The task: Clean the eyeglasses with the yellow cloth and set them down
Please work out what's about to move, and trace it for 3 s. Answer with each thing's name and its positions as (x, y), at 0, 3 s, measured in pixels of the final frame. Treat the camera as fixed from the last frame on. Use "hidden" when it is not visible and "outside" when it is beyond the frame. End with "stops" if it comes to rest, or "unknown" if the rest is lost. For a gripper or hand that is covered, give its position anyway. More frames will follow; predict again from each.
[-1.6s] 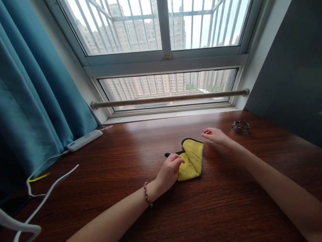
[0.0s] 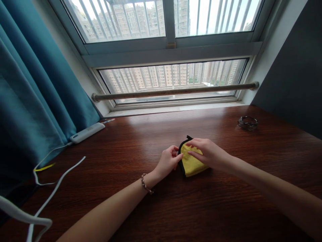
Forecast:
yellow cloth with black trim: (194, 159) (281, 157)

